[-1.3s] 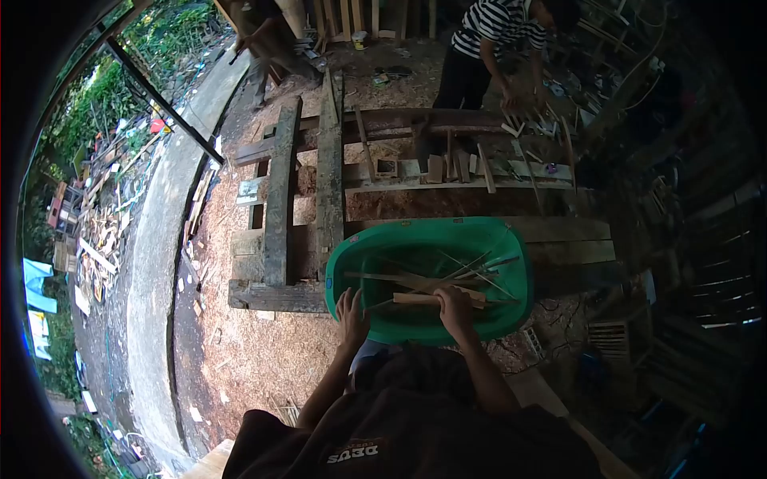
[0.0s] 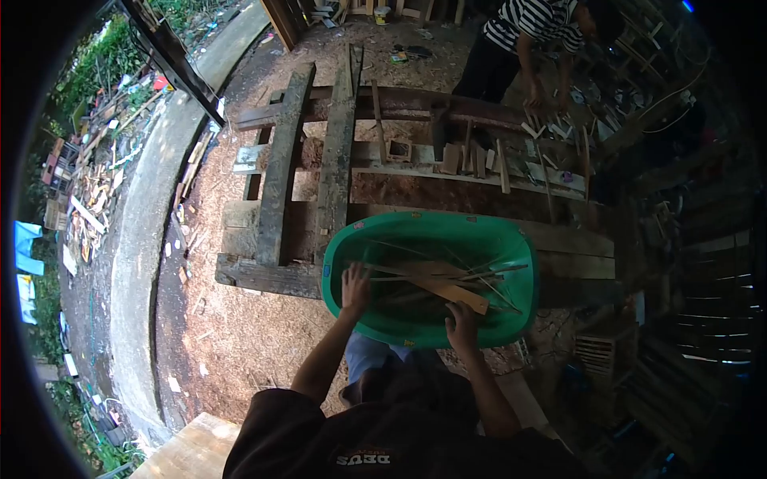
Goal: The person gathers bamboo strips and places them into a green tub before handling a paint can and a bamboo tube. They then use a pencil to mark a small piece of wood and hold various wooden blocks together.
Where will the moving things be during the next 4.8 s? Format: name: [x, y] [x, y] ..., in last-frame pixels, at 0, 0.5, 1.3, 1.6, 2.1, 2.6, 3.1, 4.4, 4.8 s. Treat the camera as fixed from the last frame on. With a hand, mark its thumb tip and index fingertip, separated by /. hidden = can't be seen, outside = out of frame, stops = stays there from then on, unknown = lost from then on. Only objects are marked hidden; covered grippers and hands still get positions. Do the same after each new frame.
long thin bamboo strip: [443, 278] [435, 278] [436, 295] [409, 294] hidden hidden hidden hidden hidden
left hand: [368, 285]/[371, 265] [386, 291]/[386, 277] [349, 300]/[346, 294] [293, 308]/[289, 305] [185, 335]/[181, 330] [148, 300]/[146, 295] [129, 287]/[128, 284] [158, 275]/[157, 276] [184, 271]/[176, 275]
right hand: [446, 318]/[448, 303] [438, 293]/[437, 275] [413, 300]/[411, 290] [352, 308]/[348, 297] [205, 305]/[200, 293] [172, 264]/[170, 255] [146, 240]/[146, 233] [150, 259]/[149, 258] [165, 262]/[163, 260]

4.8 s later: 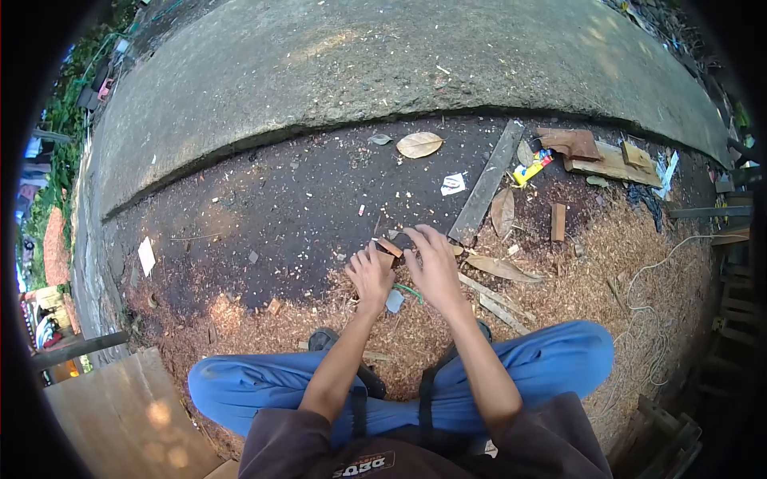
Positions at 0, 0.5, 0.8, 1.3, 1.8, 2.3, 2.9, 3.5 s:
reddish-brown wooden block: [380, 260] [381, 231] [378, 235] [386, 225] [346, 221] [323, 215] [438, 226] [564, 240]
small thin wood piece: [389, 247] [389, 247] [389, 247] [389, 247] [389, 247] [385, 246] [465, 266] hidden
left hand: [393, 272]/[366, 241] [392, 254]/[348, 192] [374, 274]/[368, 211] [357, 244]/[363, 207] [343, 240]/[332, 205] [324, 229]/[314, 204] [429, 234]/[421, 198] [559, 250]/[564, 214]
right hand: [409, 251]/[410, 228] [397, 236]/[415, 200] [393, 246]/[406, 201] [412, 246]/[422, 207] [391, 238]/[395, 193] [393, 265]/[388, 239] [468, 258]/[476, 247] [570, 266]/[586, 239]

